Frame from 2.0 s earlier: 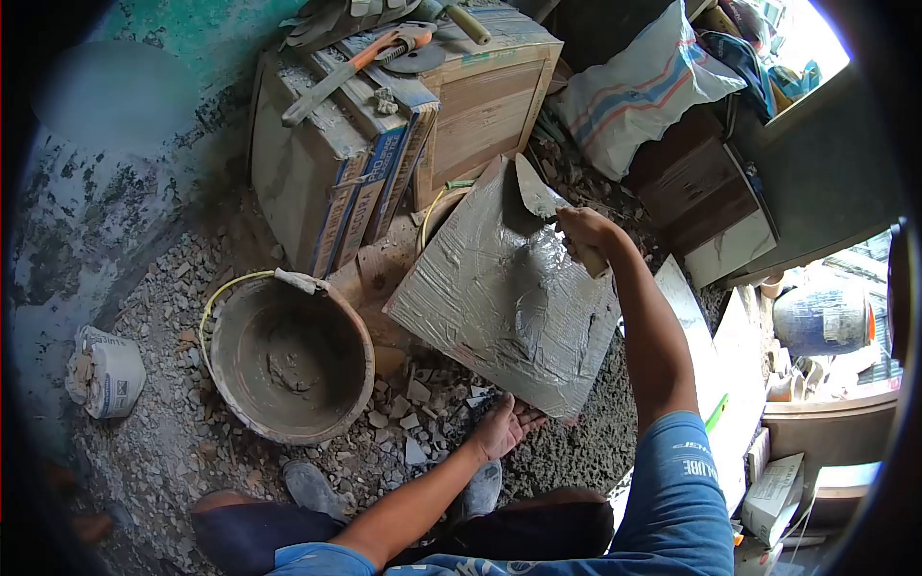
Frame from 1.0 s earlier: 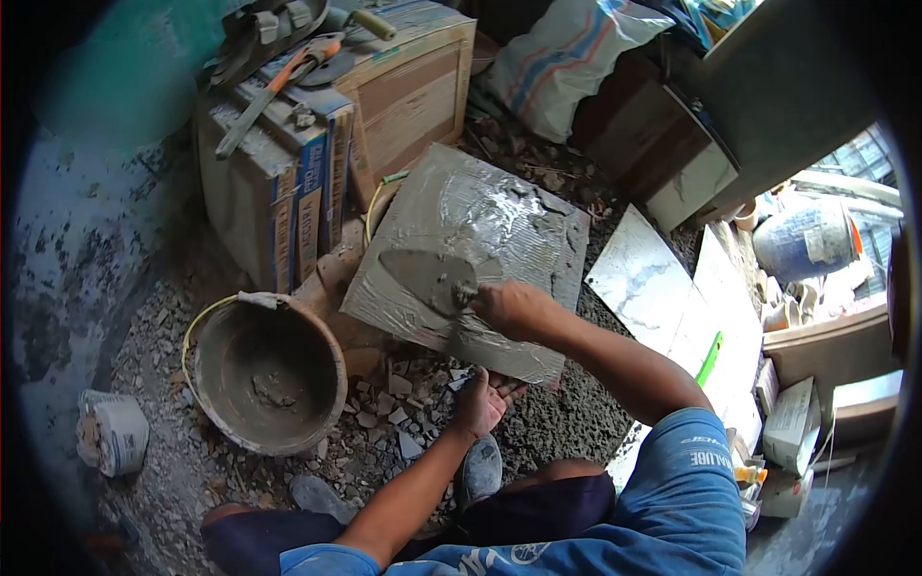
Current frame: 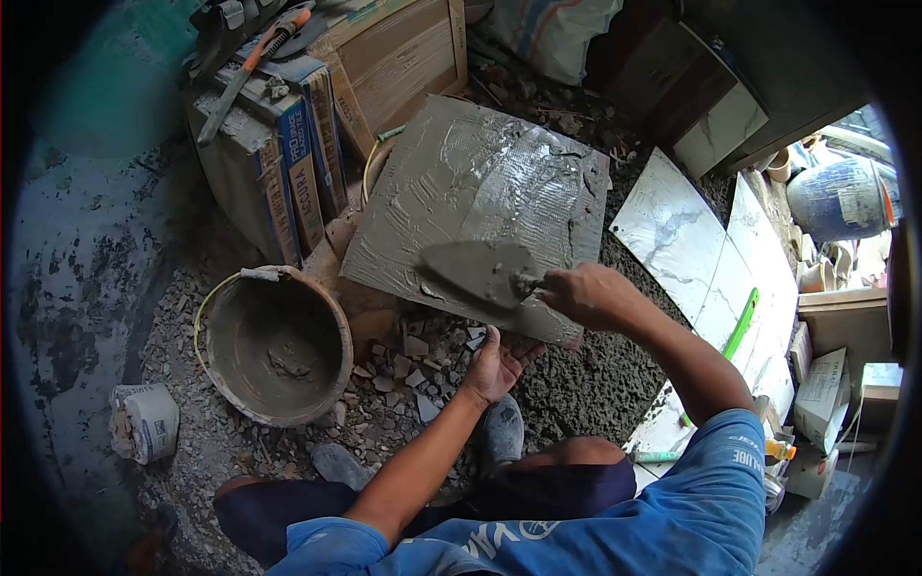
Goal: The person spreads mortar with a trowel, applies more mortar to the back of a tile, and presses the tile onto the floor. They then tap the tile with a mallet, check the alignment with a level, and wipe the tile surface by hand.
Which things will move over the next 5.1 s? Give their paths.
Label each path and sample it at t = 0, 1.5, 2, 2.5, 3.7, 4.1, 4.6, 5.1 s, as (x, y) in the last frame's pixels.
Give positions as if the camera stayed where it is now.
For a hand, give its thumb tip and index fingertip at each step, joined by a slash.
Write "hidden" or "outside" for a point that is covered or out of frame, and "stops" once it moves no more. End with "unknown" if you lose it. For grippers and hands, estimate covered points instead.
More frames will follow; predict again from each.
steel trowel with wooden handle: (507, 279) (618, 218) (582, 260) (588, 394) (460, 118) (493, 80) (292, 347) (314, 349)
white marble-pattern tile with mortared back: (483, 219) (491, 215) (483, 215) (485, 218) (465, 227) (468, 222) (454, 211) (469, 212)
left hand: (490, 323)/(524, 315) (487, 324)/(519, 315) (487, 323)/(520, 314) (486, 323)/(522, 318) (487, 327)/(517, 318) (487, 326)/(516, 318) (486, 329)/(502, 316) (456, 314)/(476, 315)
right hand: (544, 295)/(555, 291) (639, 225)/(645, 243) (608, 274)/(610, 293) (612, 412)/(624, 417) (464, 119)/(489, 135) (503, 89)/(517, 102) (300, 349)/(304, 342) (581, 282)/(563, 281)

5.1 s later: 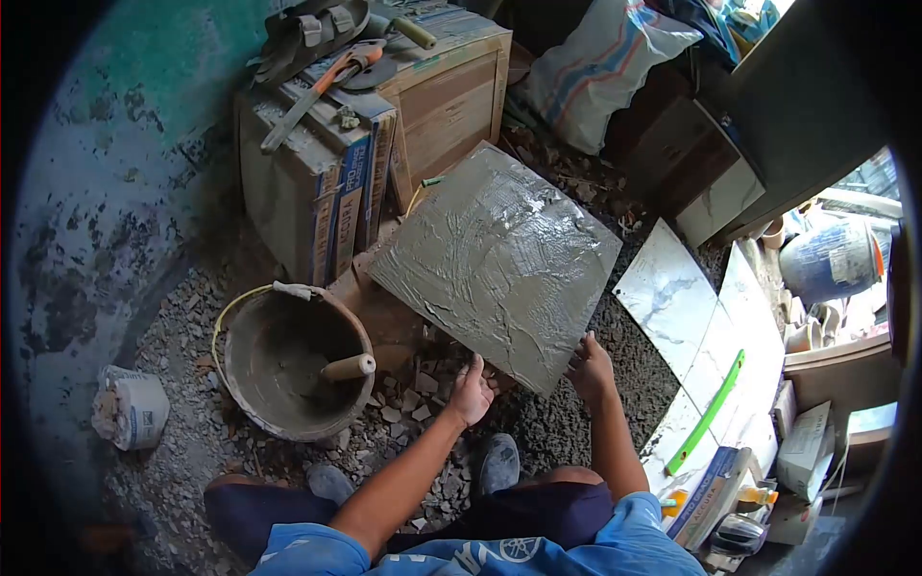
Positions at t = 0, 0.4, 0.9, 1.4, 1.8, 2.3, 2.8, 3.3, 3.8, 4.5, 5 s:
white marble-pattern tile with mortared back: (497, 265) (517, 261) (513, 263) (480, 225) (461, 192) (582, 269) (585, 273) (592, 251) (543, 257) (663, 253) (737, 353)
left hand: (476, 354)/(493, 357) (436, 211)/(427, 218) (433, 188)/(430, 198) (424, 98)/(413, 103) (433, 55)/(414, 64) (679, 151)/(638, 147) (692, 164)/(668, 166) (512, 181)/(496, 200) (489, 250)/(493, 264) (531, 211)/(534, 222) (597, 220)/(579, 216)
right hand: (588, 335)/(572, 334) (574, 336)/(560, 329) (575, 334)/(567, 325) (526, 320)/(508, 308) (501, 281)/(477, 282) (716, 184)/(697, 204) (678, 172)/(698, 206) (666, 174)/(693, 205) (676, 220)/(690, 233) (805, 233)/(803, 211) (799, 449)/(782, 450)

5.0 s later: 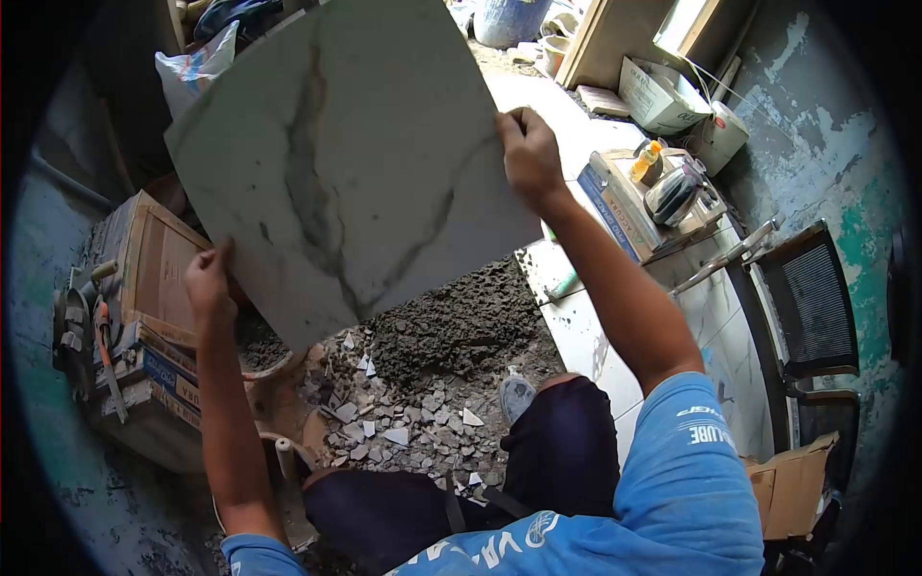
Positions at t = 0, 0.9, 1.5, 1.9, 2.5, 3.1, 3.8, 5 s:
white marble-pattern tile with mortared back: (353, 166) (450, 265) (449, 272) (452, 271) (453, 264) (449, 259) (456, 179) (436, 94)
left hand: (226, 240)/(223, 250) (382, 287)/(372, 294) (367, 304)/(358, 309) (377, 298)/(367, 304) (384, 287)/(374, 292) (386, 283)/(376, 290) (425, 289)/(425, 295) (392, 272)/(372, 260)
right hand: (500, 113)/(500, 133) (524, 263)/(525, 272) (516, 267)/(519, 274) (521, 267)/(522, 274) (522, 258)/(525, 265) (519, 253)/(522, 259) (563, 145)/(581, 151) outside

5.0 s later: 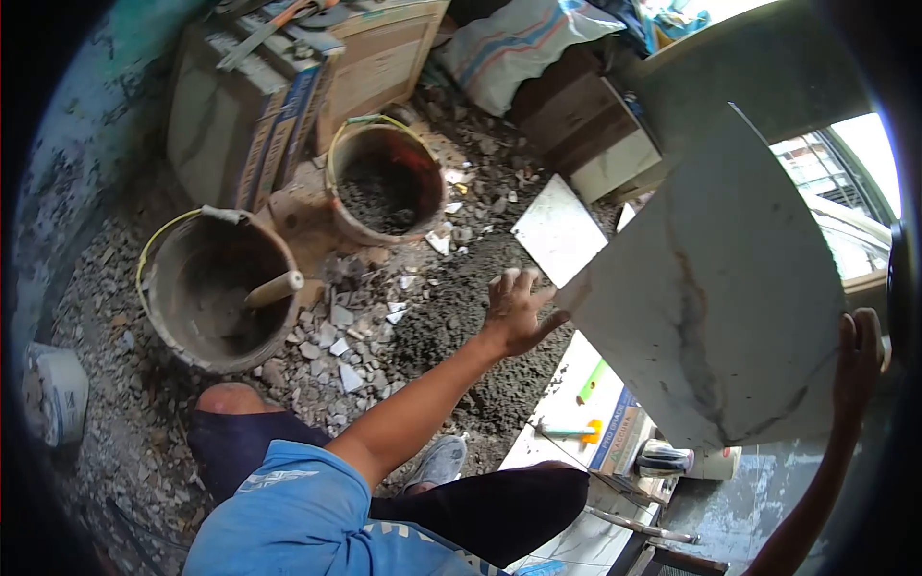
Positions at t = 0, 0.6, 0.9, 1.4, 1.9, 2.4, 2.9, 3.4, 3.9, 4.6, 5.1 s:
white marble-pattern tile with mortared back: (713, 288) (702, 272) (696, 264) (696, 292) (518, 354) (522, 329) (525, 323) (529, 325) (523, 334) (535, 333) (533, 321)
left hand: (572, 321)/(551, 290) (400, 262)/(370, 243) (521, 341)/(514, 332) (571, 304)/(571, 309) (452, 285)/(447, 285) (473, 260)/(468, 260) (475, 260)/(471, 261) (472, 259)/(468, 259) (472, 258)/(469, 258) (506, 326)/(511, 297) (504, 327)/(509, 296)
right hand: (849, 320)/(856, 331) (845, 302)/(852, 294) (843, 291)/(852, 274) (854, 300)/(855, 309) (577, 400)/(566, 415) (560, 377)/(551, 387) (560, 373)/(555, 382) (561, 376)/(565, 377) (530, 409)/(541, 410) (530, 353)/(546, 347) (540, 320)/(558, 318)

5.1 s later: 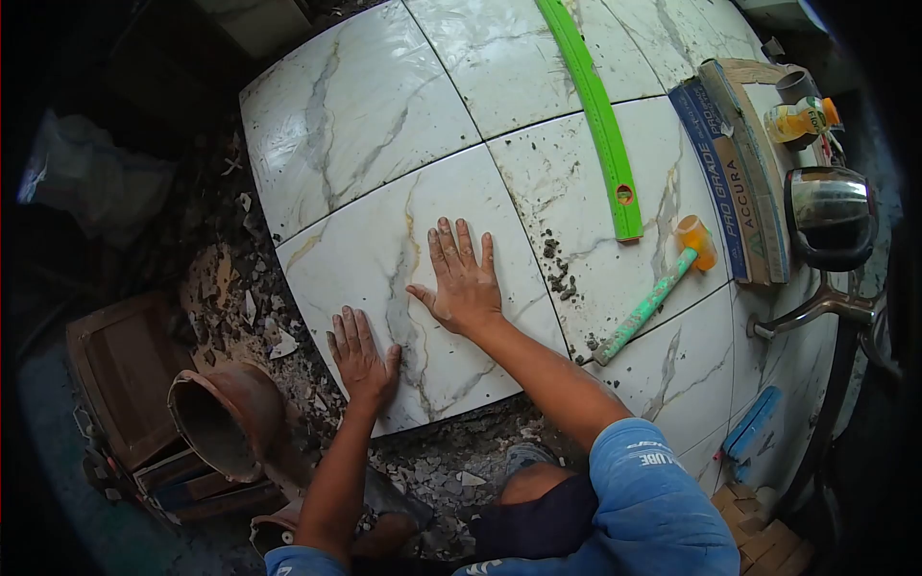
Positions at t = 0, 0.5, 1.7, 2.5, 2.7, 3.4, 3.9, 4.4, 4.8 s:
white marble-pattern tile with mortared back: (415, 285) (407, 289) (428, 285) (398, 314) (392, 320) (403, 324) (413, 310) (425, 301) (428, 301)
orange mallet with green handle: (658, 291) (658, 291) (658, 291) (629, 321) (481, 268) (463, 343) (481, 366) (522, 450) (526, 436)
left hand: (398, 345)/(356, 313) (348, 286)/(304, 259) (393, 362)/(351, 324) (369, 381)/(335, 320) (350, 381)/(314, 311) (359, 300)/(317, 249) (364, 260)/(321, 214) (367, 254)/(324, 211) (366, 252)/(326, 210)
right hand: (410, 286)/(434, 228) (405, 286)/(430, 227) (492, 377)/(504, 359) (603, 375)/(612, 355) (490, 370)/(505, 335) (430, 402)/(454, 388) (440, 421)/(458, 413) (467, 449)/(473, 454) (469, 444)/(476, 446)

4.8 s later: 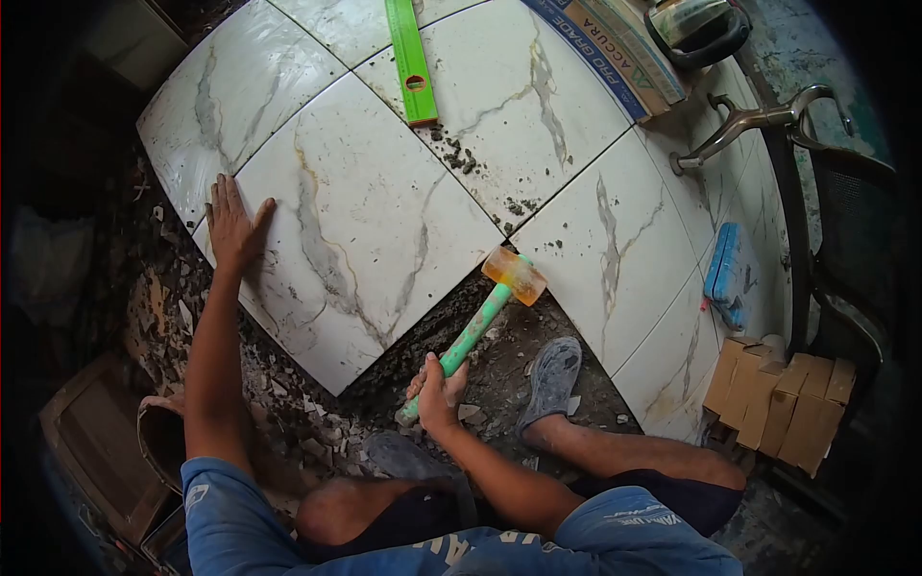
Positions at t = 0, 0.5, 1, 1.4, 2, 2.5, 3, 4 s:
white marble-pattern tile with mortared back: (341, 230) (342, 232) (338, 237) (337, 241) (320, 240) (323, 238) (328, 232) (338, 221)
orange mallet with green handle: (484, 315) (433, 284) (401, 325) (359, 342) (349, 307) (327, 235) (408, 236) (430, 246)
left hand: (270, 201)/(226, 177) (270, 201)/(225, 176) (273, 198)/(224, 175) (273, 200)/(222, 176) (265, 202)/(221, 180) (286, 266)/(244, 248) unknown
right hand: (430, 353)/(440, 356) (433, 335)/(447, 326) (435, 348)/(441, 327) (423, 364)/(420, 344) (382, 352)/(395, 323) (374, 286)/(390, 269) (465, 285)/(474, 256) (496, 281)/(492, 249)

